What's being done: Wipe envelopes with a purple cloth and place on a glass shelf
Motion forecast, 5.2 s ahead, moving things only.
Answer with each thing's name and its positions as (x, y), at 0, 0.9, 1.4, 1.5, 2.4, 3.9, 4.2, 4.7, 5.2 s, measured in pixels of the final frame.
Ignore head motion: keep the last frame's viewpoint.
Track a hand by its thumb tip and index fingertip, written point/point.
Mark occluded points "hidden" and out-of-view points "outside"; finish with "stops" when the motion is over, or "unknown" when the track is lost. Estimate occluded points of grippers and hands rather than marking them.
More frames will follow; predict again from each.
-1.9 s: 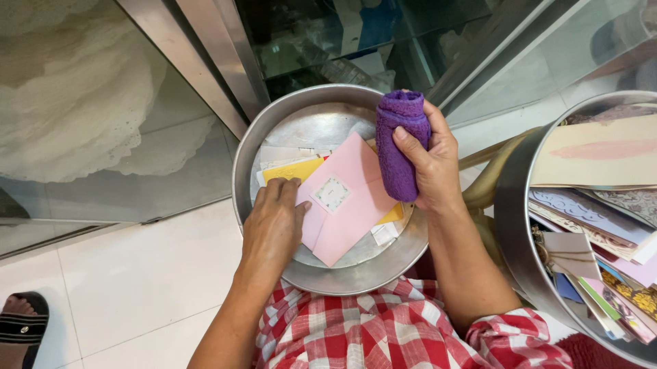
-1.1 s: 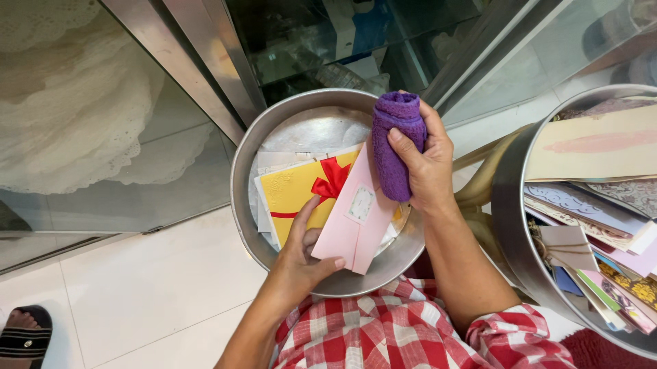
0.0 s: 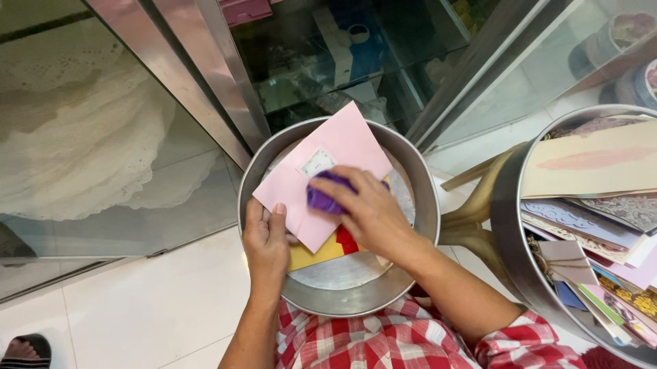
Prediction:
rolled purple cloth: (337, 194) (312, 212) (363, 166) (360, 169) (362, 179) (335, 189) (349, 170) stops
pink envelope with square label: (322, 176) (335, 180) (325, 181) (326, 181) (317, 173) (329, 177) (328, 184) stops
left hand: (278, 208)/(277, 199) (280, 213)/(284, 200) (278, 215)/(276, 200) (279, 216)/(275, 201) (267, 215)/(264, 202) (277, 216)/(274, 203) (281, 217)/(280, 203) (285, 218)/(285, 204) (287, 218)/(287, 203)
right hand: (342, 212)/(312, 180) (309, 225)/(288, 200) (353, 170)/(354, 136) (352, 174)/(350, 142) (356, 192)/(350, 161) (331, 202)/(319, 173) (341, 178)/(335, 145) stops

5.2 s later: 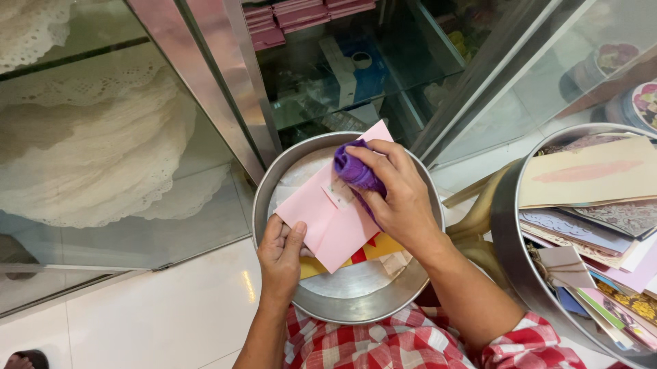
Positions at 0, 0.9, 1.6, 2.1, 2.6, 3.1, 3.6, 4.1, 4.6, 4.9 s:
rolled purple cloth: (361, 172) (348, 202) (385, 179) (371, 191) (443, 121) (417, 104) (404, 104) (410, 103) (429, 104) (428, 123)
pink envelope with square label: (338, 197) (329, 184) (331, 185) (333, 182) (355, 103) (349, 53) (348, 57) (348, 71) stops
left hand: (299, 224)/(298, 210) (282, 221)/(278, 208) (283, 221)/(279, 209) (282, 218)/(277, 203) (312, 133)/(291, 114) (332, 76)/(298, 60) (345, 88)/(322, 77) (360, 94)/(346, 85) (338, 147)/(345, 124) (307, 206)/(304, 205)
right hand: (356, 183)/(350, 149) (346, 218)/(332, 185) (377, 189)/(373, 157) (361, 206)/(357, 171) (432, 107)/(457, 72) (399, 97)/(412, 68) (387, 91)/(396, 70) (395, 88)/(408, 71) (422, 89)/(437, 72) (418, 111)/(432, 85)

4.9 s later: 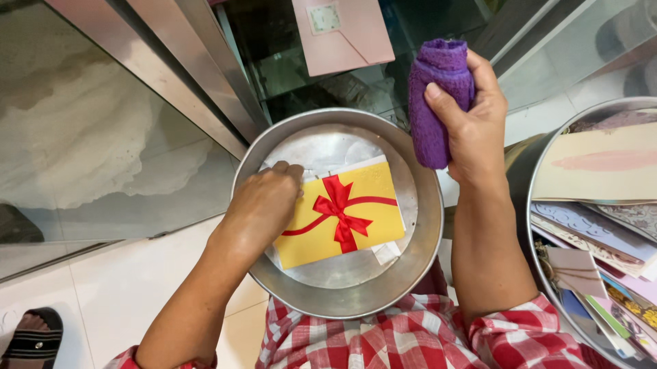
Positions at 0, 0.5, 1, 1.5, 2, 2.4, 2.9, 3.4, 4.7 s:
rolled purple cloth: (438, 103) (387, 167) (385, 171) (392, 172) (391, 178) (366, 216) (322, 192) (301, 202) (347, 192)
yellow envelope with red bow: (337, 213) (341, 217) (342, 224) (345, 231) (350, 236) (320, 186) (334, 176) (330, 177) (302, 178)
left hand: (293, 192)/(290, 190) (279, 215)/(277, 196) (294, 231)/(287, 213) (311, 274)/(310, 226) (317, 279)/(324, 252) (269, 244)/(265, 218) (280, 227)/(284, 209) (276, 230)/(279, 214) (242, 246)/(235, 220)
right hand: (427, 88)/(448, 52) (368, 164)/(384, 118) (370, 165)/(385, 126) (377, 163)/(397, 125) (379, 169)/(394, 131) (354, 223)/(358, 180) (325, 203)/(307, 171) (307, 215)/(284, 186) (344, 210)/(332, 177)

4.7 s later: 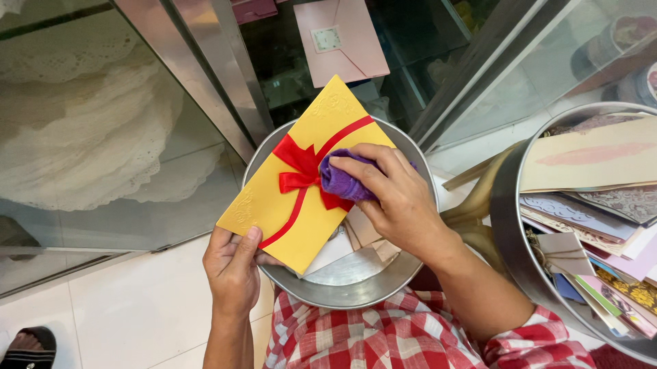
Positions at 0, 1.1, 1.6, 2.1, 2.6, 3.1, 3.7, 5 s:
rolled purple cloth: (351, 177) (377, 144) (389, 132) (379, 141) (395, 145) (434, 81) (407, 97) (412, 88)
yellow envelope with red bow: (308, 176) (326, 194) (334, 201) (332, 203) (326, 173) (340, 44) (341, 21) (353, 20)
left hand: (255, 232)/(248, 211) (280, 237)/(279, 214) (286, 236)/(285, 212) (284, 235)/(284, 211) (280, 216)/(275, 194) (313, 82)/(274, 57) (328, 50)/(296, 41) (349, 72)/(328, 59)
right hand: (348, 195)/(339, 162) (377, 156)/(374, 118) (383, 145)/(386, 105) (377, 154)/(373, 116) (389, 148)/(385, 109) (425, 66)/(442, 34) (393, 88)/(401, 63) (398, 73)/(407, 51)

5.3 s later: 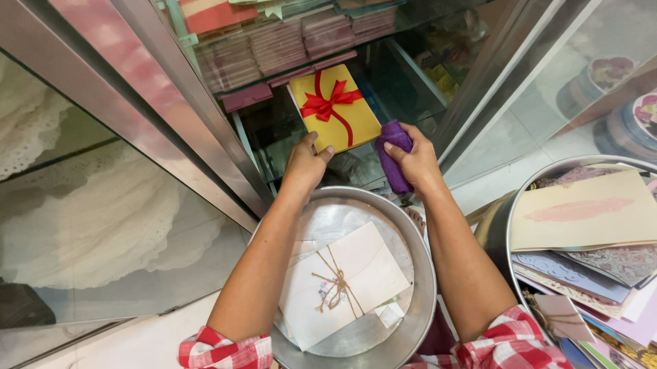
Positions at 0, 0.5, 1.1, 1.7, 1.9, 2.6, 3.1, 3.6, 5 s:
rolled purple cloth: (396, 156) (420, 168) (365, 238) (369, 240) (369, 241) (367, 241) (359, 234) (364, 209) (340, 212)
white envelope tied with twine: (342, 285) (342, 285) (336, 285) (340, 288) (339, 292) (341, 303) (313, 276) (317, 240) (322, 237)
left hand: (332, 147)/(315, 133) (314, 199)/(315, 177) (293, 286)/(293, 264) (298, 301)/(295, 275) (298, 305)/(296, 282) (302, 347)/(309, 298) (261, 308)/(254, 283) (256, 272)/(248, 249) (288, 274)/(271, 253)
right hand: (382, 145)/(391, 125) (411, 158)/(426, 132) (353, 234)/(360, 203) (357, 233)/(365, 202) (357, 234)/(365, 203) (358, 234)/(363, 204) (351, 237)/(352, 210) (355, 212)/(356, 184) (335, 223)/(328, 194)

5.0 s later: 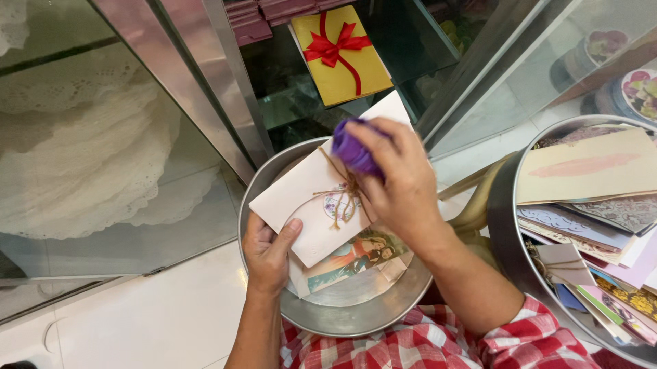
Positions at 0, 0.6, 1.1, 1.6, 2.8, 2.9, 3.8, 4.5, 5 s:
rolled purple cloth: (359, 150) (365, 168) (403, 168) (411, 171) (348, 195) (355, 180) (333, 225) (345, 226) (396, 193)
white envelope tied with twine: (331, 184) (335, 177) (316, 177) (319, 172) (364, 188) (365, 187) (351, 175) (316, 156) (320, 157)
left hand: (294, 222)/(275, 200) (292, 222)/(272, 199) (276, 237)/(246, 210) (277, 237)/(243, 208) (326, 242)/(306, 208) (330, 244)/(312, 209) (316, 235)/(289, 197) (285, 230)/(245, 197) (281, 234)/(244, 201)
right hand: (352, 163)/(350, 127) (360, 182)/(354, 147) (401, 174)/(401, 139) (401, 179)/(406, 143) (353, 209)/(331, 175) (364, 192)/(342, 160) (347, 239)/(315, 212) (360, 237)/(329, 213) (397, 206)/(385, 174)

